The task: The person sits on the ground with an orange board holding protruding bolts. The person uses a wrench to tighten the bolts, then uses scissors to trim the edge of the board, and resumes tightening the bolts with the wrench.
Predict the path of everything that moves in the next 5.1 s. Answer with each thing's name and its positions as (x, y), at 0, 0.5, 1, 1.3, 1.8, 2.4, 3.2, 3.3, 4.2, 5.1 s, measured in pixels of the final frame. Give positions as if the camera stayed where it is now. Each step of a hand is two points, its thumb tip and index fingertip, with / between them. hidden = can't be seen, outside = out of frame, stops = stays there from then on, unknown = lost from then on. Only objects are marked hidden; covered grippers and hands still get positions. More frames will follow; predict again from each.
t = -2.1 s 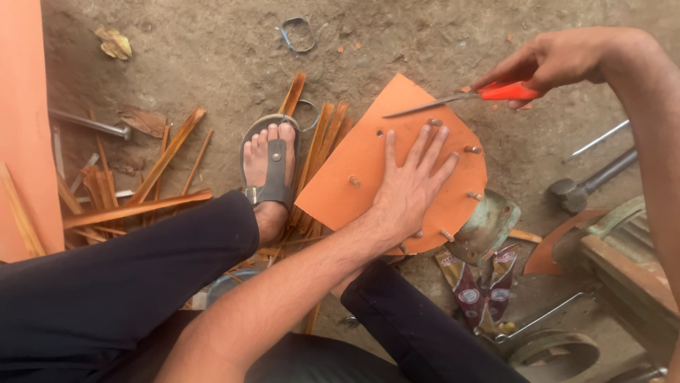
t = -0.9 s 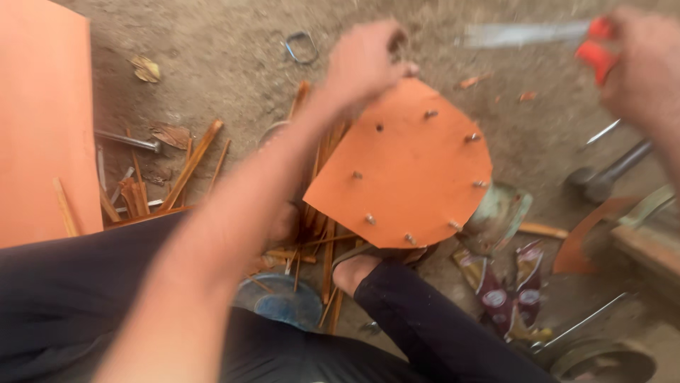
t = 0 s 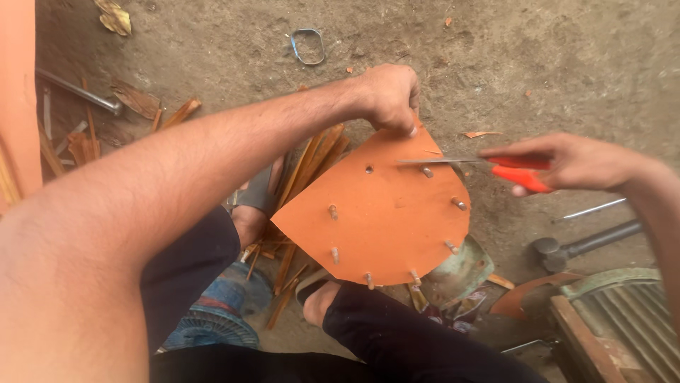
red-handled scissors: (492, 163) (487, 168) (489, 164) (492, 158) (499, 158) (499, 162) (484, 162) (479, 160) (463, 152) (449, 148)
left hand: (404, 129)/(405, 121) (411, 132)/(413, 119) (412, 130)/(416, 115) (416, 130)/(418, 116) (419, 130)/(425, 113) (417, 129)/(422, 113) (417, 129)/(423, 112) (417, 129)/(424, 112) (385, 132)/(395, 121) (383, 134)/(391, 123)
right hand: (508, 196)/(482, 154) (511, 201)/(479, 160) (514, 190)/(485, 159) (515, 195)/(483, 152) (522, 198)/(486, 152) (516, 196)/(488, 154) (507, 196)/(477, 157) (506, 195)/(474, 155) (485, 181)/(456, 144) (468, 178)/(442, 141)

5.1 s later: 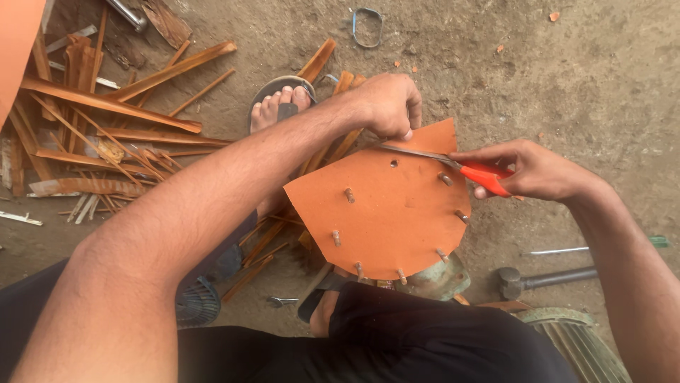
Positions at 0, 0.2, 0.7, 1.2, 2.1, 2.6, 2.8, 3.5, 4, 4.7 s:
red-handled scissors: (459, 166) (460, 164) (454, 159) (450, 155) (442, 149) (439, 141) (443, 136) (432, 133) (425, 132) (415, 135)
curved orange sheet offcut: (425, 139) (425, 138) (423, 137) (418, 139) (415, 137) (406, 138) (400, 142) (380, 147) (363, 160) (365, 164)
left hand: (402, 136)/(411, 128) (403, 135)/(412, 128) (402, 135)/(413, 129) (387, 143)/(397, 137) (391, 143)/(399, 138) (391, 143)/(401, 138) (391, 144)/(399, 137) (372, 145)/(384, 139) (352, 154)/(368, 149) (366, 156)/(377, 152)
right hand: (471, 197)/(453, 158) (469, 196)/(451, 157) (465, 191)/(447, 151) (464, 186)/(445, 147) (463, 178)/(433, 137) (460, 172)/(423, 131) (466, 163)/(428, 127) (465, 151)/(422, 126) (459, 146)/(413, 126) (452, 146)/(406, 132)

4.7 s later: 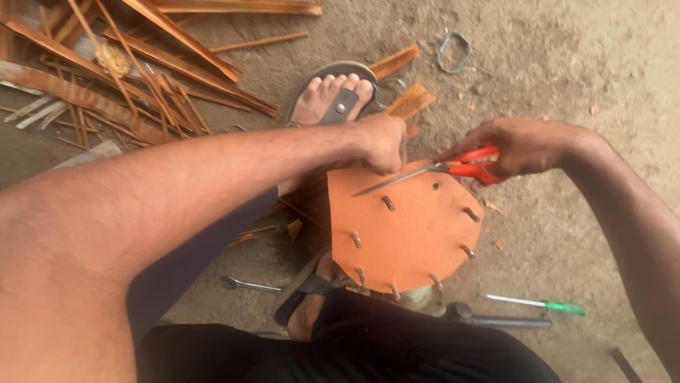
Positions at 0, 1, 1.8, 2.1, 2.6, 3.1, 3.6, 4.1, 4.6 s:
red-handled scissors: (445, 166) (434, 170) (418, 169) (415, 170) (407, 173) (396, 178) (385, 185) stops
curved orange sheet offcut: (382, 174) (373, 181) (361, 192) (360, 193) (363, 196) (362, 199) (358, 204) (358, 196) (359, 195)
left hand: (388, 168)/(397, 167) (395, 176)/(399, 165) (352, 181)/(365, 176) (353, 178)/(367, 176) (360, 177)/(368, 173) (365, 179)/(370, 173) (358, 195)/(362, 185) (341, 200)/(341, 201) (340, 191)/(339, 198)
right hand: (477, 187)/(436, 160) (463, 188)/(428, 166) (457, 172)/(417, 163) (447, 179)/(414, 165) (442, 179)/(398, 169) (433, 186)/(390, 180) (416, 194)/(381, 188) (413, 184)/(376, 183) (422, 194)/(380, 187)

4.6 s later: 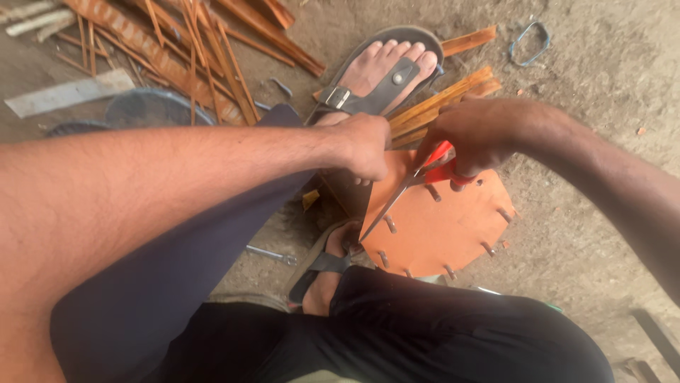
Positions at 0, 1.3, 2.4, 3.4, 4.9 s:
red-handled scissors: (421, 173) (404, 186) (381, 200) (391, 197) (485, 125)
curved orange sheet offcut: (390, 177) (388, 171) (446, 134) (419, 133) hidden
left hand: (371, 169)/(368, 176) (368, 184)/(361, 181) (371, 195)/(365, 197) (366, 200)/(353, 181) (392, 72)/(382, 28)
right hand: (462, 187)/(414, 172) (439, 196)/(401, 182) (407, 199)/(398, 196) (420, 204)/(396, 196) (526, 173)/(498, 117)

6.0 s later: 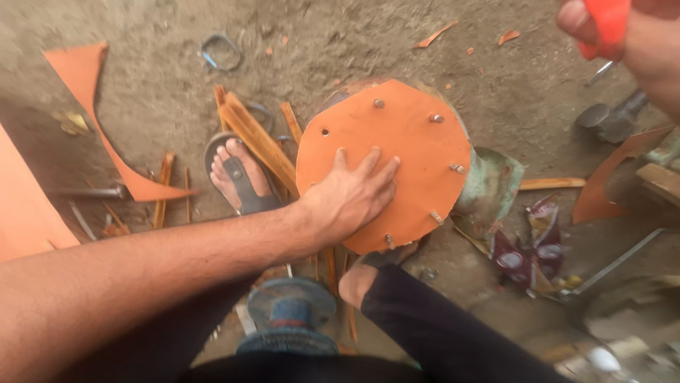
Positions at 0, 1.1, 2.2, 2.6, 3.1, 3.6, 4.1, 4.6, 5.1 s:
red-handled scissors: (603, 27) hidden (418, 292) stops
left hand: (360, 209)/(388, 179) (360, 168)/(359, 136) (325, 188)/(335, 163) (367, 196)/(375, 180) (400, 161)/(403, 146) (407, 161)/(412, 150) (384, 195)/(391, 192) (375, 210)/(389, 196) (375, 208)/(390, 196)
right hand: (566, 18)/(570, 35) (401, 317)/(416, 309) (384, 278)/(400, 278) (377, 278)/(397, 268) (423, 286)/(442, 266) outside (447, 264)/(455, 229) (444, 273)/(449, 241) (443, 269)/(451, 239)

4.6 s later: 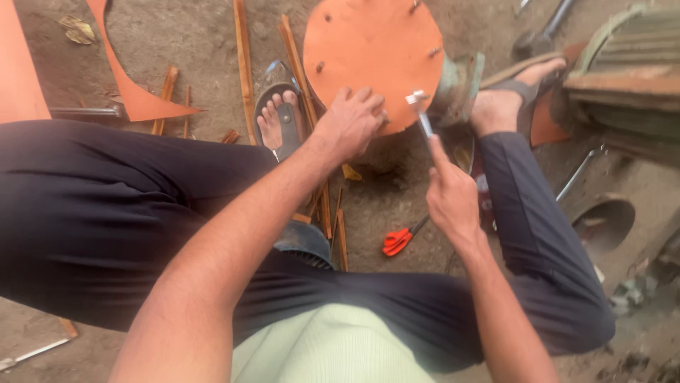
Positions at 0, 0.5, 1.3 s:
small silver wrench: (425, 122) (431, 109) (423, 112)

